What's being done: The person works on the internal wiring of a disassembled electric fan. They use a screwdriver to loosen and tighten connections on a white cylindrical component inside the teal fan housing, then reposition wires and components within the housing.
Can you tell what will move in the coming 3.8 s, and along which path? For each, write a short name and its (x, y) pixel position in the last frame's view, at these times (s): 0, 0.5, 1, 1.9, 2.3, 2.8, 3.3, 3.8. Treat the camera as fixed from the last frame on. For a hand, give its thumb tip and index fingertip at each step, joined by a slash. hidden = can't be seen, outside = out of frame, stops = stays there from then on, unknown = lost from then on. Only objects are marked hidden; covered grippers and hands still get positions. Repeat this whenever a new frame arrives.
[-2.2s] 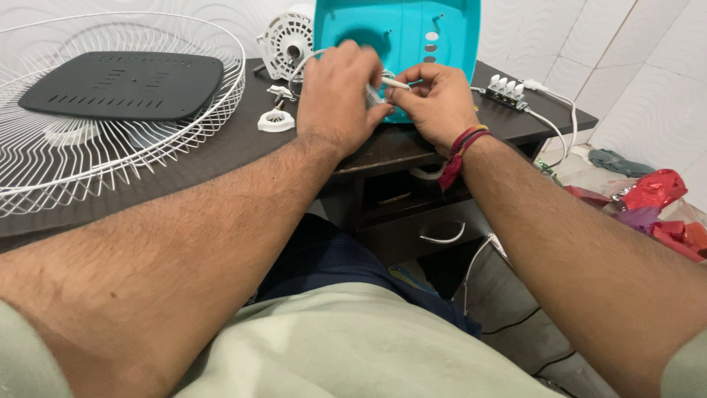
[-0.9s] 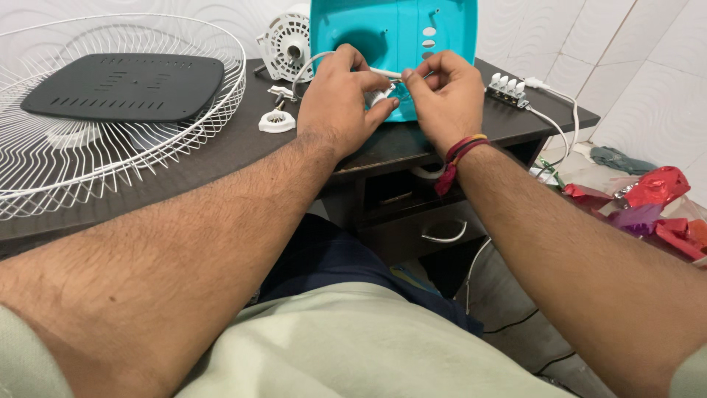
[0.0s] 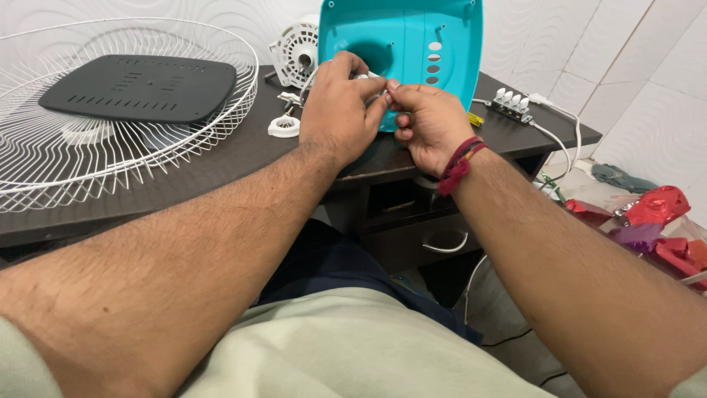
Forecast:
white cylindrical capacitor: (369, 88) (366, 99) (362, 100) (370, 103) (373, 104) (370, 112) (370, 111) (368, 103)
white sleeved wire harness: (373, 76) (389, 85) (390, 85) (382, 85) (372, 83) (367, 91) (367, 90) (374, 87)
left hand: (385, 97)/(384, 86) (383, 96)/(381, 90) (382, 98)/(377, 94) (381, 91)/(369, 91) (330, 89)/(318, 93) (293, 123)/(273, 120) (297, 122)/(275, 103) (364, 120)/(356, 74)
right hand: (392, 86)/(394, 94) (394, 92)/(387, 98) (391, 97)/(384, 95) (381, 99)/(381, 98) (380, 102)/(381, 101) (376, 113)/(377, 111) (377, 113)/(379, 112) (384, 106)/(381, 105)

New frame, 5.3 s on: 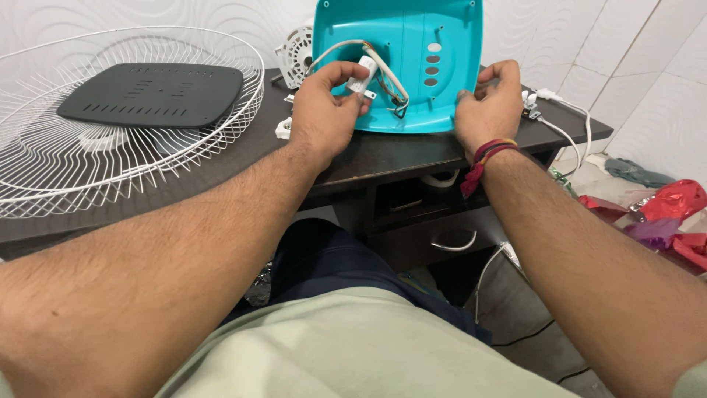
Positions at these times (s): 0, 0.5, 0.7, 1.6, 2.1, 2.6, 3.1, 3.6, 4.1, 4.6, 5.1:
white cylindrical capacitor: (362, 74) (365, 85) (365, 82) (367, 93) (362, 94) (362, 93) (363, 89) (361, 93) (393, 76) (430, 55) (446, 63)
white sleeved wire harness: (386, 71) (374, 73) (369, 68) (377, 67) (375, 72) (380, 65) (364, 49) (361, 54) (371, 58) (400, 45) (408, 48)
left hand: (359, 94)/(367, 72) (371, 128)/(361, 70) (372, 122)/(363, 67) (371, 127)/(381, 76) (364, 117)/(370, 77) (366, 116)/(372, 83) (367, 113)/(370, 78) (365, 111)/(362, 80) (356, 104)/(366, 70) (343, 96)/(314, 57) (340, 100)/(321, 70)
right hand: (463, 94)/(484, 77) (460, 88)/(487, 60) (398, 79)/(419, 70) (400, 69)/(396, 59) (395, 84)/(404, 76) (400, 74)/(397, 78) (385, 54)/(388, 55) (386, 63)/(392, 56) (361, 86)/(367, 50) (429, 52)/(431, 26) (453, 59)/(444, 25)

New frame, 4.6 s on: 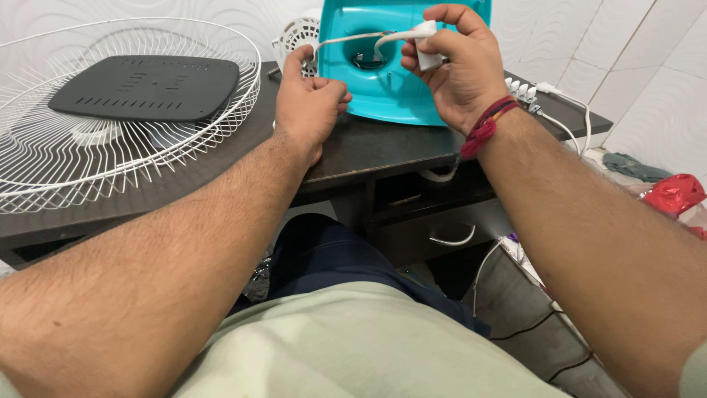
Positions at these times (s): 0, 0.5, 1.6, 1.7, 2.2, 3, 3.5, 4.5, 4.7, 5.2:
white cylindrical capacitor: (429, 46) (444, 55) (398, 111) (399, 114) (462, 113) stops
white sleeved wire harness: (398, 36) (406, 39) (401, 111) (403, 114) (395, 128) (394, 89) (407, 96) (354, 105) (353, 113) (362, 107)
left hand: (340, 88)/(310, 49) (337, 93)/(317, 62) (380, 112)/(370, 103) (379, 112)/(371, 104) (370, 115)/(364, 117) (378, 112)/(363, 112) (363, 91)/(340, 32) (356, 114)/(353, 118) (354, 101)/(354, 127) (354, 104)/(347, 130)
right hand: (427, 44)/(429, 16) (452, 51)/(443, 16) (419, 115)/(404, 103) (428, 121)/(405, 109) (386, 69)/(394, 69) (413, 117)/(402, 95) (449, 126)/(436, 112) (365, 97)/(358, 100) (357, 107)/(356, 119) (372, 96)/(371, 107)

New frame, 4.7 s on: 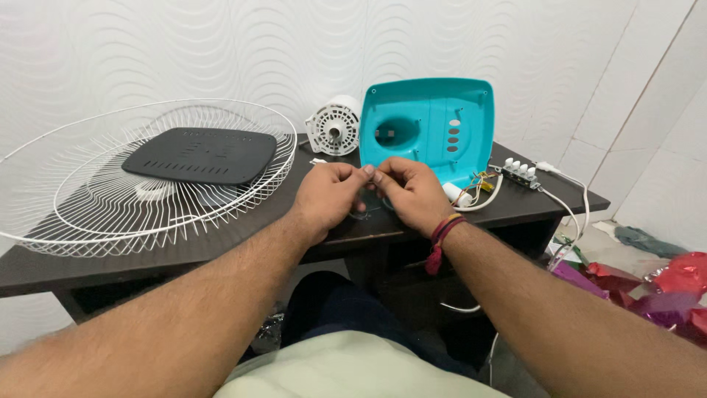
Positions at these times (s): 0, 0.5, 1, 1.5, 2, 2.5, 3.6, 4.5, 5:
white sleeved wire harness: (370, 180) (378, 175) (383, 162) (403, 164) (376, 147) (364, 165) (370, 166) (372, 173) (369, 173)
left hand: (372, 171)/(370, 192) (371, 174)/(364, 194) (348, 158)/(342, 186) (346, 153)/(344, 174) (364, 161)/(359, 185) (360, 161)/(363, 171) (375, 180)/(370, 190) (374, 185)/(365, 197) (368, 175)/(362, 178)
right hand: (374, 175)/(372, 185) (388, 165)/(386, 174) (414, 153)/(409, 163) (401, 164)/(422, 152) (367, 152)/(363, 173) (366, 179)/(363, 185) (376, 164)/(376, 160) (374, 169)/(375, 161) (367, 178)/(368, 171)

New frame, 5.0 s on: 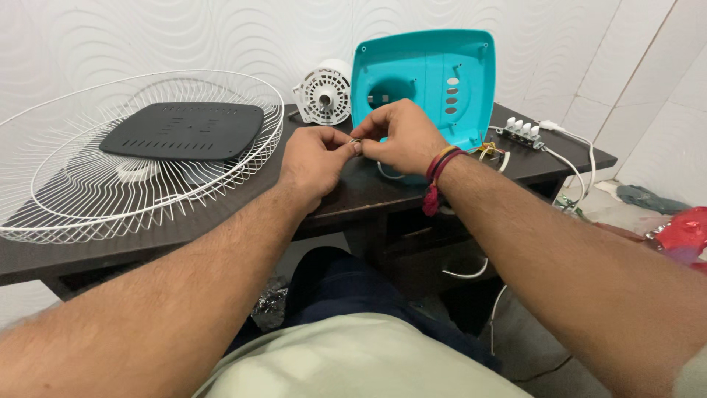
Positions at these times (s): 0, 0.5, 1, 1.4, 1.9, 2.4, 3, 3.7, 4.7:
white cylindrical capacitor: (461, 160) (461, 160) (461, 160) (458, 157) (455, 120) (406, 107) (427, 106) (428, 107) (433, 98)
white sleeved wire harness: (359, 145) (354, 139) (401, 156) (404, 140) (417, 111) (393, 116) (403, 117) stops
left hand: (358, 147)/(352, 150) (352, 137)/(343, 147) (347, 134)/(338, 147) (352, 131)/(352, 117) (366, 146)/(362, 99) (364, 145)/(350, 135) (363, 143)/(344, 126) (377, 155)/(375, 129) (370, 154)/(375, 143)
right hand: (356, 150)/(357, 142) (367, 148)/(373, 104) (446, 185)/(435, 141) (437, 170)/(431, 155) (432, 127)/(439, 110) (384, 126)/(417, 78) (406, 112)/(418, 98) (434, 115)/(441, 73) (436, 75)/(433, 77)

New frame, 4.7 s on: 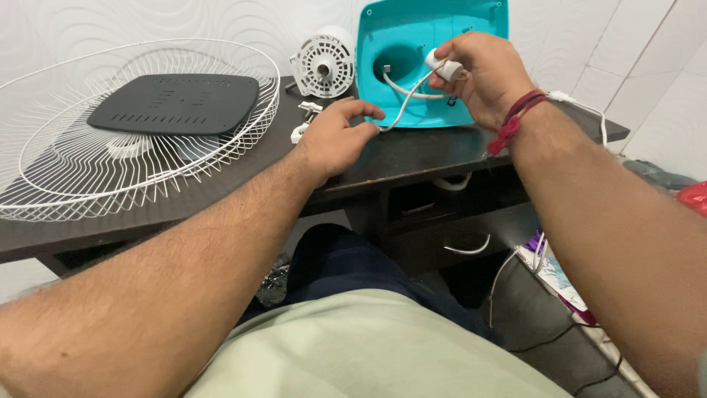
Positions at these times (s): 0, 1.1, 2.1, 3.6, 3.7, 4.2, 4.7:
teal fan housing: (426, 57) (432, 59) (415, 67) (398, 64) (394, 65) (391, 75) (391, 75)
white cylindrical capacitor: (445, 66) (446, 52) (425, 71) (409, 70) (408, 70) (392, 76) (400, 48)
white sleeved wire harness: (413, 94) (414, 103) (398, 111) (371, 129) (369, 129) (379, 135) (381, 108)
left hand: (375, 131)/(381, 121) (369, 113)/(353, 100) (366, 104)/(357, 100) (359, 116)/(299, 38) (358, 116)/(314, 46) (381, 100)/(360, 63) (371, 113)/(369, 113)
right hand: (446, 46)/(442, 49) (454, 51)/(459, 50) (432, 89)/(427, 66) (417, 90)/(417, 57) (409, 87)/(411, 63) (395, 91)/(386, 46) (406, 48)/(406, 39)

